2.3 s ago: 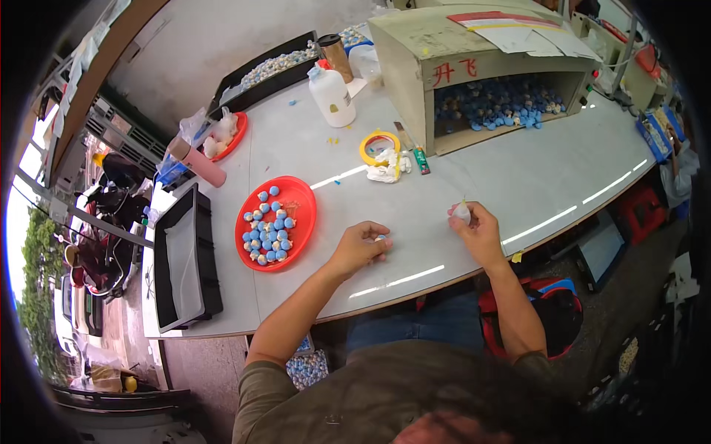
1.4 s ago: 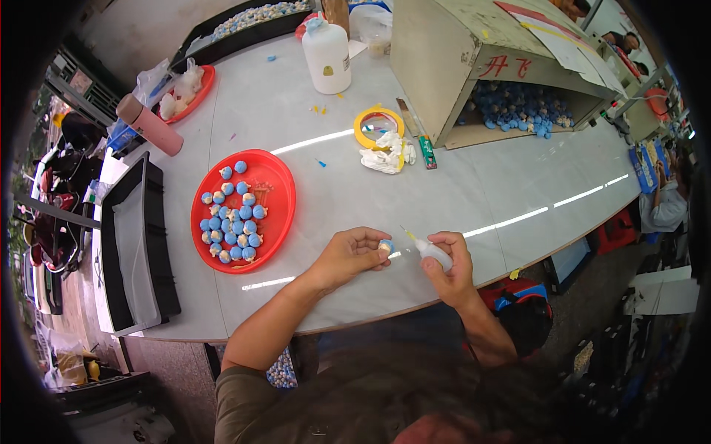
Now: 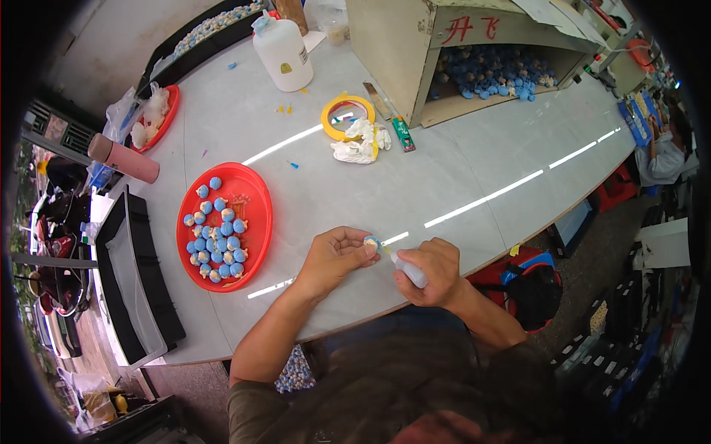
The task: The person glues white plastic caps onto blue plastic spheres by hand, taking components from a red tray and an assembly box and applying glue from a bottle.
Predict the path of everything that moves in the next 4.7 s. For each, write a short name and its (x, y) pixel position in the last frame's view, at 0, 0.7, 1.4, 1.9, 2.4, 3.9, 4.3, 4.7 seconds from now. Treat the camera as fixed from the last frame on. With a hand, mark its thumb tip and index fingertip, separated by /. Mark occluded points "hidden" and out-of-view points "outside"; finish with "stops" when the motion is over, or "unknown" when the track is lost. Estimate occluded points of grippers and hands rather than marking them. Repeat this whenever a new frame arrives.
small glue bottle with nozzle: (410, 271) (406, 269) (427, 261) (413, 263) (415, 263) (535, 174) (537, 180) (537, 180)
blue and white toy ball: (371, 243) (370, 246) (367, 240) (369, 243) (366, 241) (358, 230) (363, 224) (366, 223)
left hand: (373, 247)/(373, 238) (372, 249)/(371, 240) (365, 246)/(364, 232) (371, 253)/(368, 232) (370, 252)/(365, 230) (359, 229)/(359, 223) (366, 226)/(363, 221) (367, 224)/(365, 217)
right hand: (400, 266)/(405, 253) (398, 265)/(405, 252) (412, 263)/(418, 244) (401, 264)/(403, 246) (401, 264)/(404, 248) (527, 177)/(537, 169) (483, 135)/(488, 128) (467, 98)/(472, 91)

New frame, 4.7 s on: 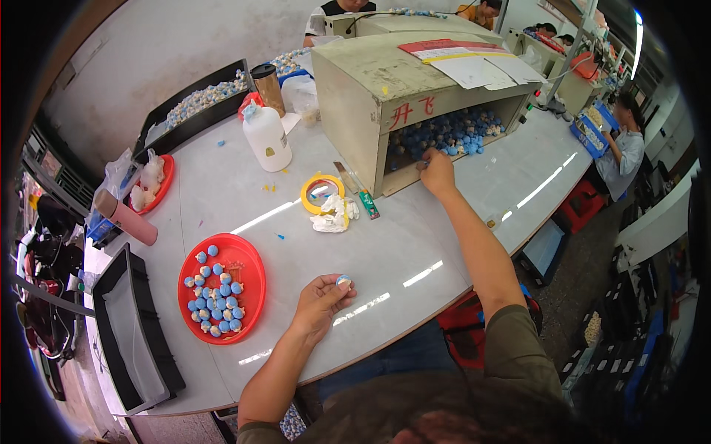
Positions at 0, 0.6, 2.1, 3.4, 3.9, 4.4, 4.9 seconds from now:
small blue plastic cap: (422, 165) (349, 267) (350, 276) (352, 279) (353, 279) (352, 278) (345, 281)
right hand: (423, 164)/(428, 157) (351, 272)/(353, 259) (357, 277)/(350, 268) (358, 282)/(353, 271) (358, 277)/(355, 270) (351, 275)/(356, 275) (342, 266)/(352, 282)

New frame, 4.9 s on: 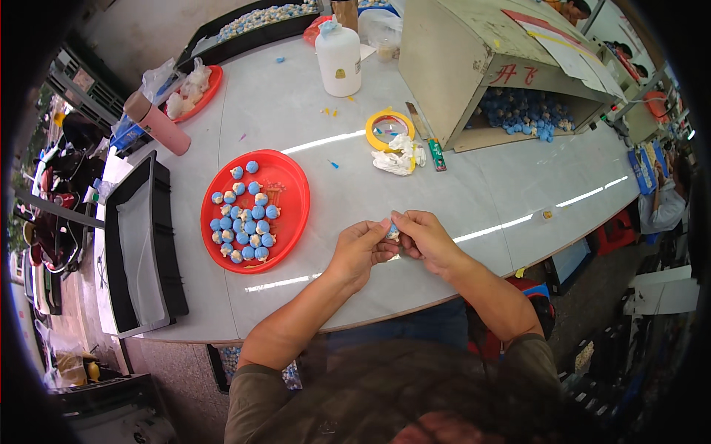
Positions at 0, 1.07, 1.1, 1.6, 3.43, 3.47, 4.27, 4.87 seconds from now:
blue and white toy ball: (393, 231) (391, 234) (392, 233) (385, 213) (398, 223) stops
small blue plastic cap: (394, 228) (392, 230) (392, 230) (386, 211) (400, 222) stops
left hand: (386, 218)/(389, 229) (383, 219)/(387, 232) (383, 219)/(388, 232) (383, 210)/(382, 211) (396, 227)/(396, 219) stops
right hand: (397, 211)/(401, 231) (395, 211)/(400, 229) (395, 210)/(400, 229) (404, 214)/(400, 217) (408, 226)/(406, 219) stops

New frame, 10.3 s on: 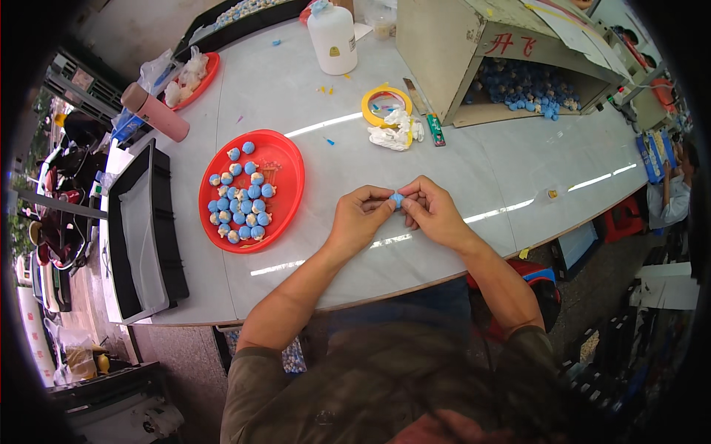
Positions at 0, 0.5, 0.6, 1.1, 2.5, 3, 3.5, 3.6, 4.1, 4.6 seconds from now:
left hand: (393, 202)/(394, 193) (393, 204)/(393, 195) (393, 205)/(393, 195) (393, 206)/(394, 197) (392, 206)/(394, 199) (391, 206)/(392, 195) (388, 205)/(389, 195) (388, 206)/(390, 196) (389, 206)/(389, 197) (381, 188)/(384, 193)

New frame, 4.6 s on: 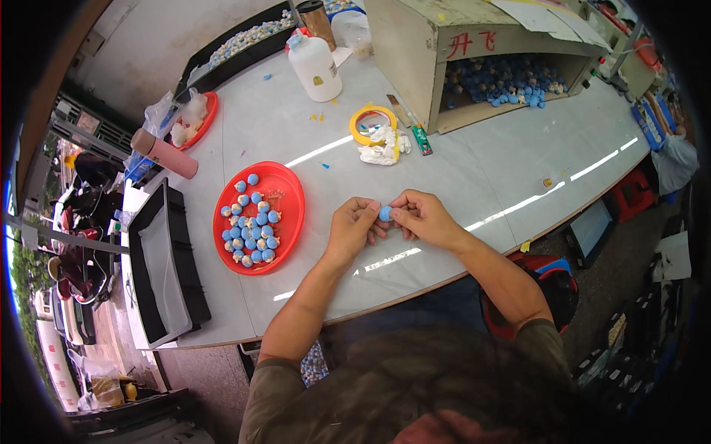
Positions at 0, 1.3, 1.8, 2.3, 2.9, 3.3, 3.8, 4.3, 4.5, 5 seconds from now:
small glue bottle with nozzle: (547, 181) (547, 181) (547, 181) (595, 165) stops
blue and white toy ball: (386, 213) (325, 198) (290, 220) stops
small blue plastic cap: (387, 213) (326, 196) hidden hidden hidden hidden hidden hidden hidden hidden
heap of blue plastic parts: (503, 82) (503, 82) (503, 82) (503, 82) (496, 86) (491, 91) (509, 81) (491, 89) (504, 80) (504, 80)
left hand: (377, 201)/(382, 205) (336, 200)/(324, 194) (300, 212)/(278, 193) (365, 245)/(360, 225) (369, 253)/(361, 232) (367, 257)/(359, 236) (361, 252)/(354, 230) (359, 252)/(350, 231) (361, 250)/(354, 228) (359, 246)/(354, 224)
right hand: (394, 211)/(394, 211) (414, 195)/(408, 193) (536, 185)/(557, 182) (589, 157)/(599, 164) (485, 78)/(496, 63) (459, 65)/(463, 49) (447, 103)/(446, 80) (459, 77)/(468, 57) (488, 122)/(512, 97) (488, 127)/(491, 117)

